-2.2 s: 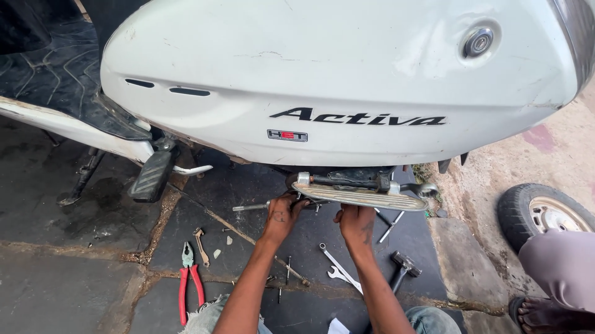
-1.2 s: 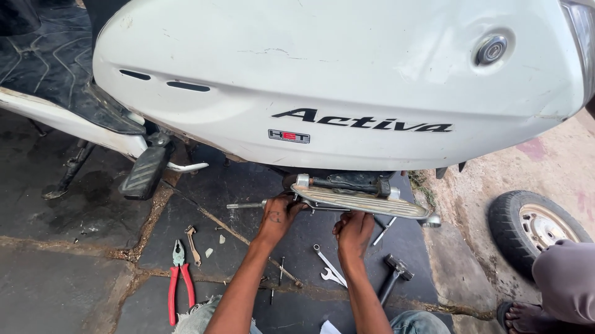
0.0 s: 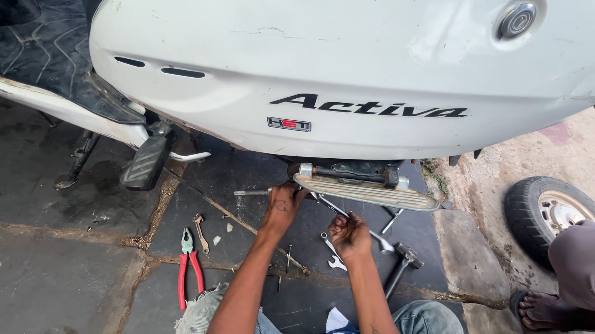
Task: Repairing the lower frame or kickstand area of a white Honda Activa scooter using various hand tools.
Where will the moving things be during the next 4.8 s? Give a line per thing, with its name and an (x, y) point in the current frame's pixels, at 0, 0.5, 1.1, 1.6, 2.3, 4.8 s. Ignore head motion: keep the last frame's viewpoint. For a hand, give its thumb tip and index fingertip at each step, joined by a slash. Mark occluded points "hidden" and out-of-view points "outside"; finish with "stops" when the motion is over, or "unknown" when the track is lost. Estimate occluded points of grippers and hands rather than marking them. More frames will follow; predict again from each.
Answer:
long silver ring spanner: (351, 219) (377, 187) (358, 220) (378, 206) (379, 184) (366, 205)
left hand: (307, 191)/(304, 188) (307, 192)/(304, 190) (305, 189)/(301, 192) (310, 197)/(306, 193) (309, 193)/(302, 192) (315, 181)/(312, 191)
right hand: (354, 213)/(350, 219) (353, 191)/(343, 199) (354, 210)/(347, 215) (363, 201)/(352, 208) (352, 190)/(342, 201) unknown

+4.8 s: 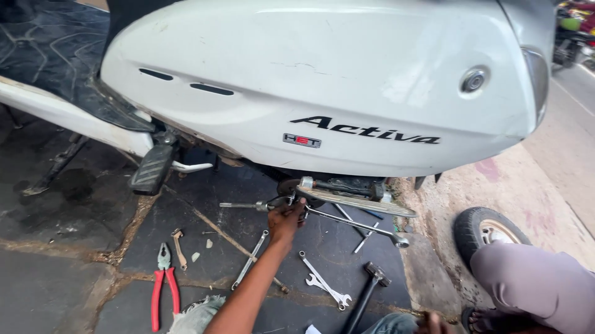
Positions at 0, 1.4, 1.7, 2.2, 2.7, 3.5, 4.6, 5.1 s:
long silver ring spanner: (353, 224) (358, 221) (342, 236) (335, 237) (368, 204) (370, 207) (369, 213) (367, 218)

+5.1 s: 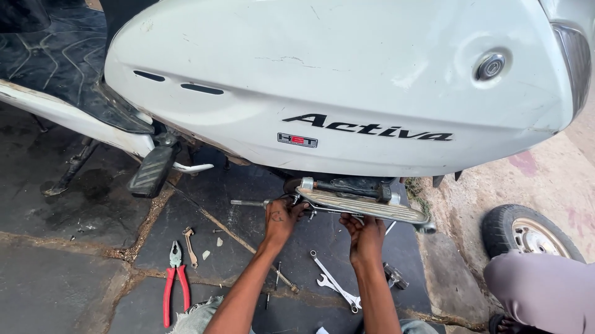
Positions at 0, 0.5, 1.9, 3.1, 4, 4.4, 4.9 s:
long silver ring spanner: (370, 217) (350, 237) (371, 211) (343, 236) (354, 285) (334, 255) (334, 255)
silver two-jaw puller with long rod: (269, 204) (266, 205) (267, 206) (267, 204) (274, 205) (280, 227) (282, 235)
left hand: (305, 204)/(301, 206) (303, 206)/(299, 207) (305, 208)/(299, 209) (304, 201)/(295, 208) (305, 200)/(298, 214) (312, 231)/(307, 233) (323, 201)/(314, 201)
right hand: (364, 212)/(357, 208) (360, 232)/(352, 232) (361, 207)/(349, 208) (352, 231)/(343, 230) (359, 278)/(353, 278) (374, 266)/(364, 266) (369, 262)/(360, 263)

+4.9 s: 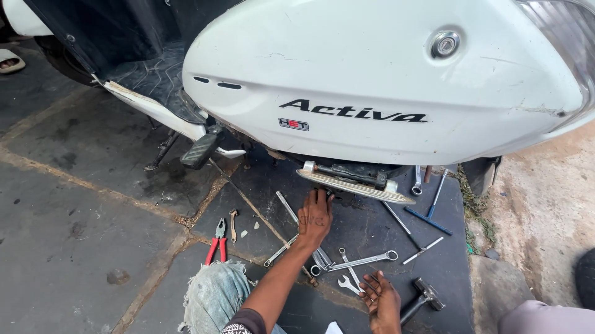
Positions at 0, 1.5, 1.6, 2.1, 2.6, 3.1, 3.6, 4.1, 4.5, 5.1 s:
left hand: (331, 197)/(324, 197) (326, 192)/(321, 191) (326, 190)/(318, 183) (315, 185)/(322, 188) (325, 188)/(321, 196) (320, 186)/(324, 193) (315, 190)/(331, 194) (320, 185)/(324, 190) (313, 186)/(321, 194) (314, 183)/(320, 186)
right hand: (381, 273)/(373, 273) (347, 194)/(344, 194) (346, 193)/(343, 193) (343, 187)/(335, 188) (343, 231)/(351, 231) (359, 279)/(370, 273) (351, 271)/(367, 266) (345, 273)/(359, 267) stops

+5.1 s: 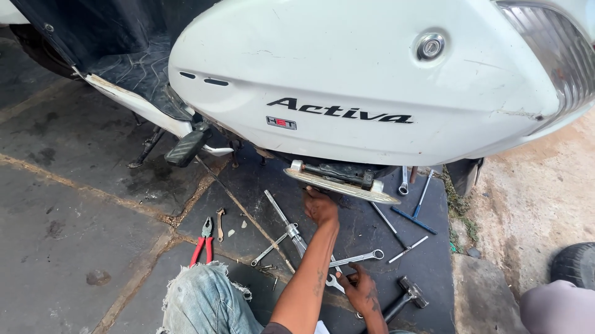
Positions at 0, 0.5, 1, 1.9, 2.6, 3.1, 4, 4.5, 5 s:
long silver ring spanner: (342, 262) (342, 262) (342, 262) (342, 262) (340, 266) (342, 243) (310, 202) (359, 217) (323, 253)
left hand: (309, 186)/(315, 189) (317, 188)/(315, 195) (309, 185)/(321, 189) (309, 183)/(322, 191) (291, 171)/(304, 195) (296, 168)/(320, 194) (294, 166)/(320, 190) (300, 176)/(321, 192) (340, 228)/(344, 240)
right hand: (338, 274)/(352, 266) (340, 276)/(355, 267) (340, 277)/(354, 266) (338, 274)/(351, 263) (358, 260)/(355, 270) (356, 232)/(358, 224) (313, 198)/(310, 208) (308, 202)/(321, 199) (339, 224)/(339, 222)

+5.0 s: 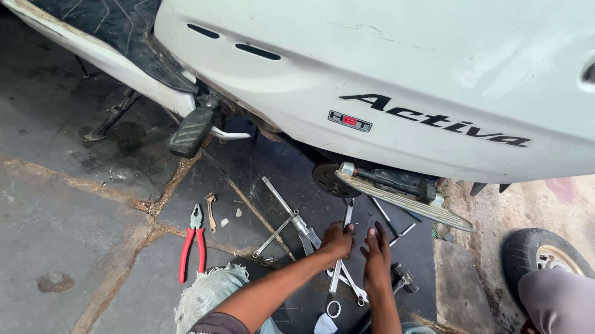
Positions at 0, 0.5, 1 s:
long silver ring spanner: (340, 255) (367, 246) (335, 207)
left hand: (354, 227)/(355, 238) (321, 178)/(318, 191) (320, 165)/(339, 181)
right hand: (371, 231)/(363, 226) (394, 220)/(380, 217) (334, 198)/(327, 205)

